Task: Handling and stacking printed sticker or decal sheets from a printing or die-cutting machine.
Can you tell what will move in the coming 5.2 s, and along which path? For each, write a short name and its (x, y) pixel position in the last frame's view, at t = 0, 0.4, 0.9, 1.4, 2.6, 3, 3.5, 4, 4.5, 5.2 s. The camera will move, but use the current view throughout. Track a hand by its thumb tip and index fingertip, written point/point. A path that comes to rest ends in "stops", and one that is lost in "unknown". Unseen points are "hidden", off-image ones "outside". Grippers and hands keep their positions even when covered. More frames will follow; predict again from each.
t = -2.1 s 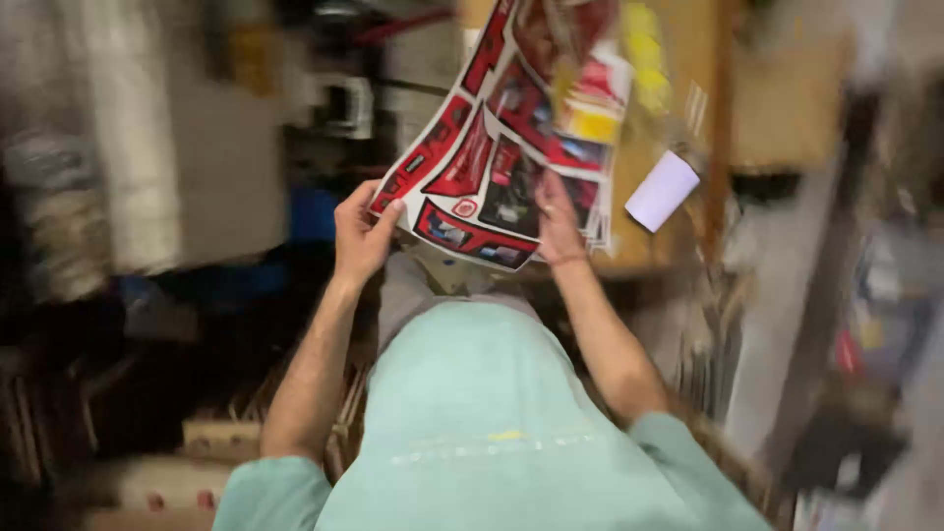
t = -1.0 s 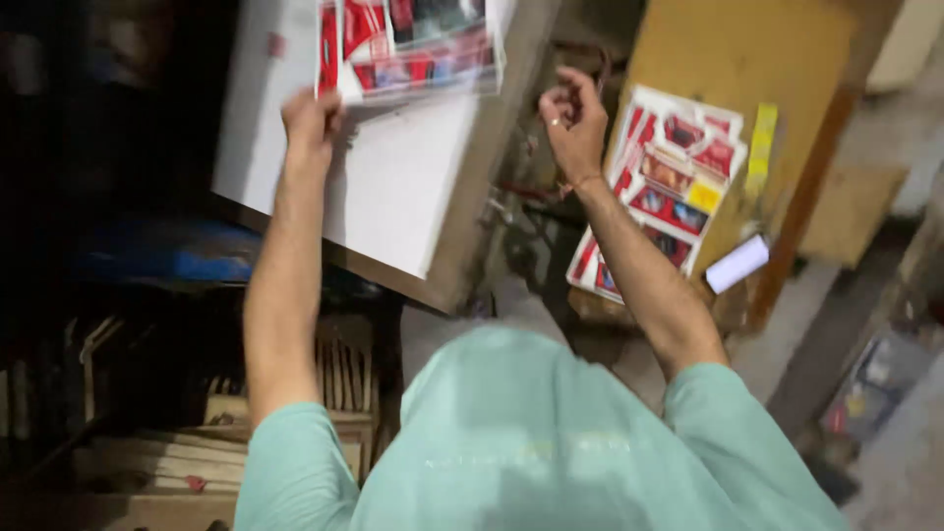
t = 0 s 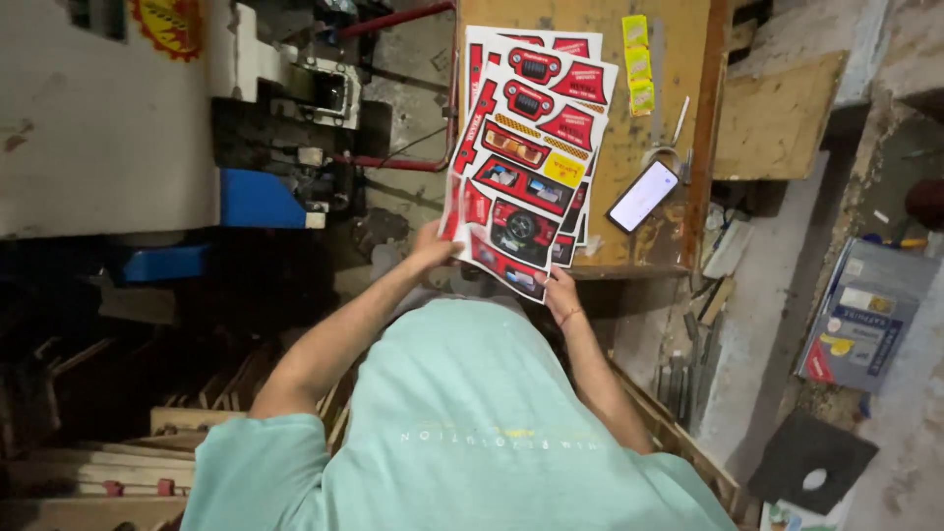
red car decal sheet: (524, 174) (378, 144) (173, 52) (132, 18) (132, 18) (132, 18) (132, 18) hidden hidden hidden
red car decal sheet: (561, 71) (561, 71) (561, 71) (561, 71) (550, 163) (395, 67) (202, 13) (47, 109) hidden hidden
red car decal sheet: hidden hidden hidden hidden hidden (566, 144) (566, 144) (566, 144) (559, 153) (515, 146)
left hand: (463, 245)/(465, 229) (327, 220)/(327, 186) (150, 129)/(142, 128) (145, 143)/(138, 141) (534, 218)/(534, 202) (294, 180)/(288, 157) (158, 110)/(148, 110) (33, 154)/(13, 148) (387, 220)/(386, 207) (482, 200)/(479, 195)
right hand: (536, 274)/(537, 260) (445, 188)/(436, 170) (285, 86)/(297, 51) (241, 50)/(234, 28) (573, 229)/(580, 217) (454, 165)/(443, 141) (292, 70)/(300, 49) (342, 115)/(360, 118) (460, 225)/(469, 226) (531, 212)/(539, 205)

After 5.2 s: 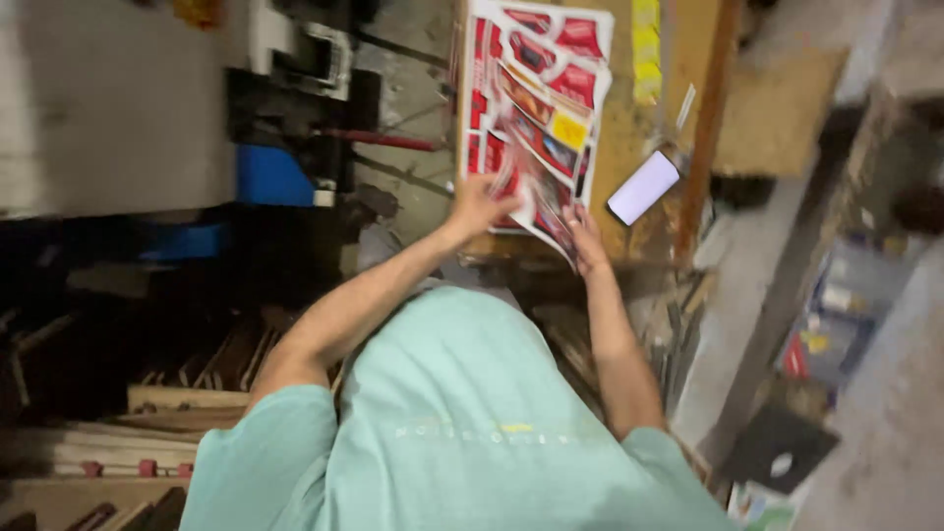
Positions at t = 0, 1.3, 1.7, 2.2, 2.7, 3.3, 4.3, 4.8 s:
red car decal sheet: (543, 140) (584, 143) (571, 140) (572, 147) (568, 153) (566, 155) (537, 150) (536, 115)
left hand: (522, 206)/(519, 200) (479, 186)/(478, 183) (467, 185)/(469, 175) (477, 189)/(469, 177) (473, 194)/(468, 183) (473, 197)/(472, 186) (456, 214)/(456, 206) (499, 175)/(502, 138)
right hand: (561, 213)/(569, 206) (502, 237)/(516, 222) (504, 232)/(514, 224) (508, 222)/(511, 220) (856, 142)/(860, 136) (516, 236)/(513, 220) (534, 237)/(544, 210) (553, 204)/(540, 197)

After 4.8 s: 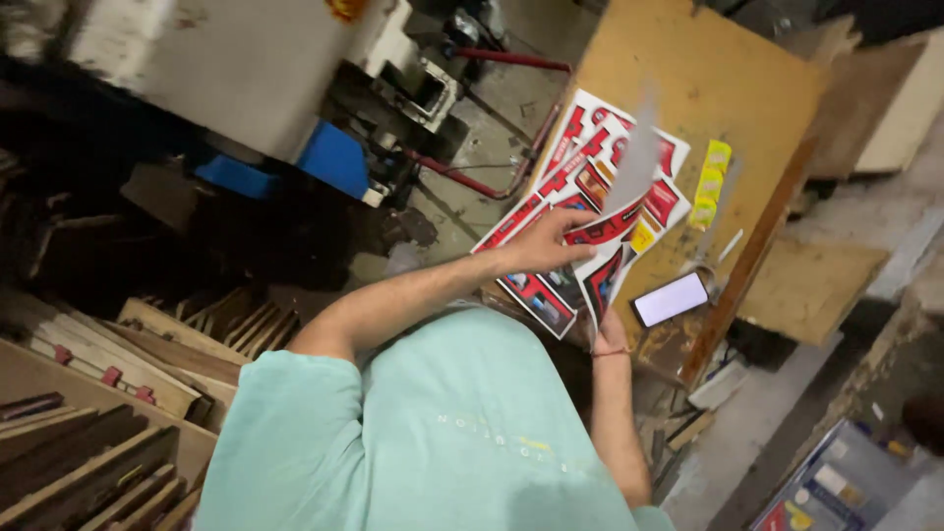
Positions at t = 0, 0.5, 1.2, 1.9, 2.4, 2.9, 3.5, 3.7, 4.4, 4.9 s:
red car decal sheet: (619, 214) outside outside outside outside outside outside hidden hidden hidden
red car decal sheet: (549, 280) (549, 280) (549, 280) (609, 216) (648, 220) (416, 7) outside outside stops
red car decal sheet: hidden hidden hidden hidden hidden (607, 214) (607, 214) (607, 214) (614, 192) (597, 191)
left hand: (588, 250)/(600, 222) (310, 84)/(310, 65) (288, 53)/(278, 46) (493, 251)/(487, 233) (524, 253)/(520, 245) (407, 143)/(408, 127) (319, 64)/(310, 60) (293, 65)/(277, 58) (349, 128)/(443, 183) (550, 233)/(542, 223)
right hand: (600, 291)/(591, 280) (461, 116)/(474, 94) (451, 60)/(454, 47) (539, 289)/(573, 275) (565, 301)/(606, 299) (522, 202)/(528, 174) (448, 87)/(455, 74) (468, 93)/(469, 90) (516, 233)/(527, 238) (579, 267)/(585, 261)

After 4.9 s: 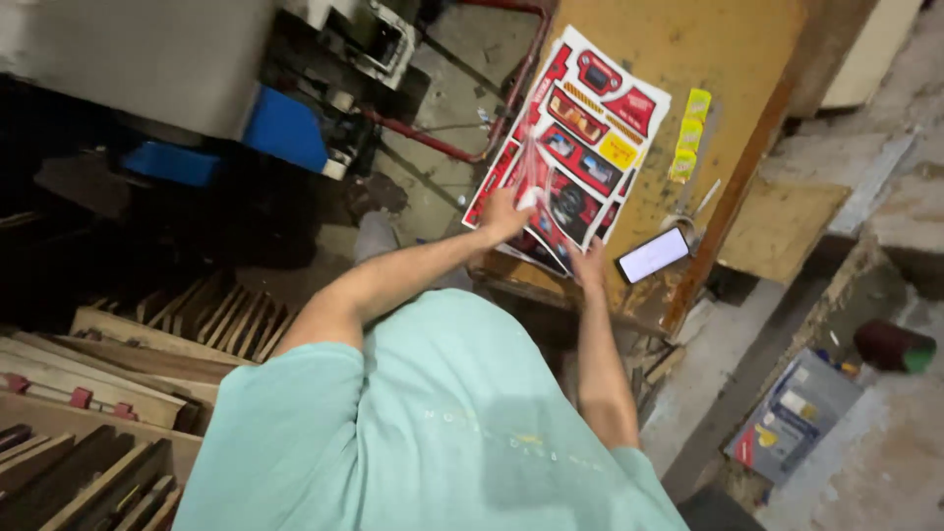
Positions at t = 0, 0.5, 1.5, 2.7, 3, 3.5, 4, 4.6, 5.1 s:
red car decal sheet: (578, 162) outside outside outside outside outside hidden hidden hidden
red car decal sheet: hidden (551, 142) (551, 142) (541, 118) outside outside outside stops
red car decal sheet: hidden hidden hidden (605, 183) (605, 183) (605, 183) (605, 183) (588, 176) (581, 136)
left hand: (535, 210)/(526, 200) (290, 86)/(286, 69) (241, 38)/outside (473, 152)/(477, 134) (240, 40)/(236, 32) (232, 4)/(222, 2) (106, 15)/outside (507, 254)/(505, 242) (527, 216)/(525, 201)
right hand: (565, 236)/(570, 228) (443, 118)/(449, 86) (465, 176)/(496, 192) (547, 215)/(542, 194) (414, 101)/(418, 69) (387, 53)/(390, 36) (478, 185)/(496, 196) (512, 229)/(523, 236) (571, 242)/(567, 223)

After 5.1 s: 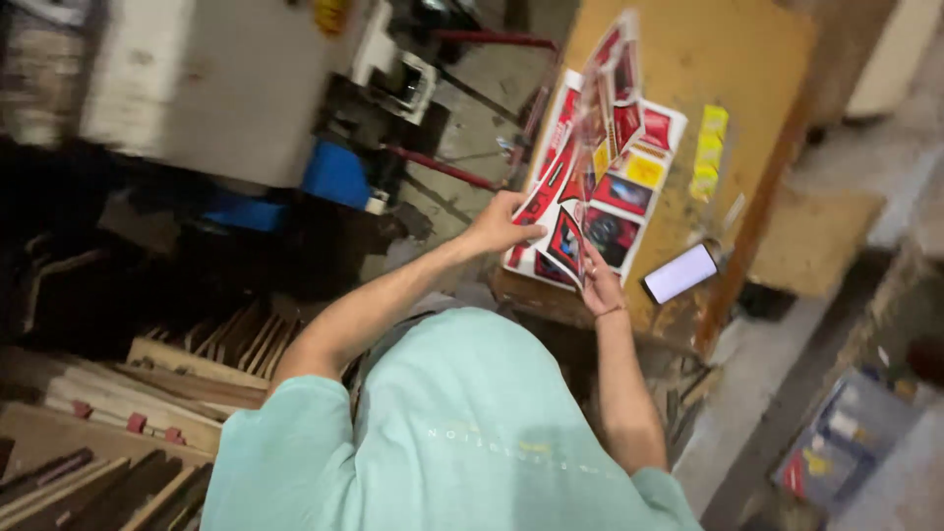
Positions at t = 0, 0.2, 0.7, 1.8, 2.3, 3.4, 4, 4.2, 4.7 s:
red car decal sheet: (590, 155) (532, 94) (414, 24) hidden hidden outside hidden hidden hidden
red car decal sheet: (622, 199) (622, 199) (622, 199) (597, 188) (585, 185) (376, 17) hidden hidden hidden
red car decal sheet: hidden hidden hidden hidden hidden (613, 213) (613, 213) (579, 191) (558, 174)
left hand: (539, 230)/(537, 217) (408, 165)/(406, 150) (261, 66)/(245, 61) (462, 227)/(463, 215) (557, 248)/(557, 242) (247, 67)/(238, 62) (306, 104)/(303, 92) (450, 213)/(452, 204) (533, 242)/(535, 235)
right hand: (583, 256)/(579, 237) (526, 207)/(521, 179) (412, 93)/(422, 74) (520, 245)/(526, 249) (594, 271)/(599, 261) (386, 78)/(390, 62) (499, 260)/(519, 262) (507, 248)/(529, 250) (580, 271)/(588, 260)

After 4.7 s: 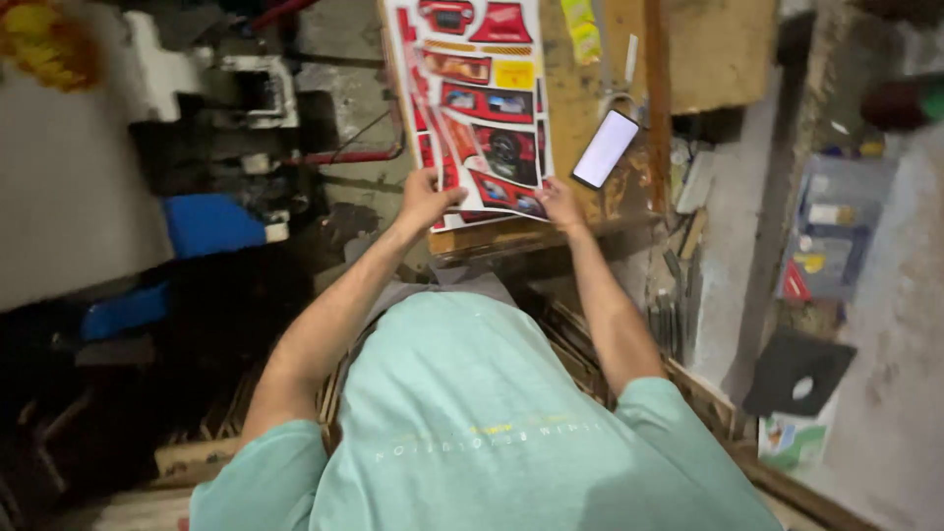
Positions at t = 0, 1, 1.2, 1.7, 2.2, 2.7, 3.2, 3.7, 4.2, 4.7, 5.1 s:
red car decal sheet: (479, 106) (209, 18) (210, 33) hidden hidden hidden (1, 72) hidden hidden hidden hidden
red car decal sheet: hidden (520, 107) (520, 107) (520, 107) (481, 107) (445, 100) (233, 32) (244, 32) hidden hidden hidden
red car decal sheet: hidden hidden hidden hidden hidden (497, 106) (497, 106) (497, 106) (497, 106) (491, 88) (475, 68)
left hand: (460, 192)/(459, 185) (88, 143)/(83, 147) (102, 149)/(97, 151) (36, 185)/(26, 178) (449, 228)/(450, 226) (412, 184)/(413, 176) (120, 152)/(114, 152) (130, 145)/(124, 145) (5, 184)/outside (458, 208)/(453, 205) (447, 161)/(446, 153)
right hand: (532, 193)/(537, 178) (253, 94)/(248, 68) (240, 97)/(234, 78) (453, 213)/(469, 212) (441, 206)/(448, 206) (485, 189)/(476, 170) (263, 105)/(259, 76) (246, 88)/(239, 77) (429, 198)/(449, 195) (446, 183)/(457, 185) (518, 171)/(514, 161)

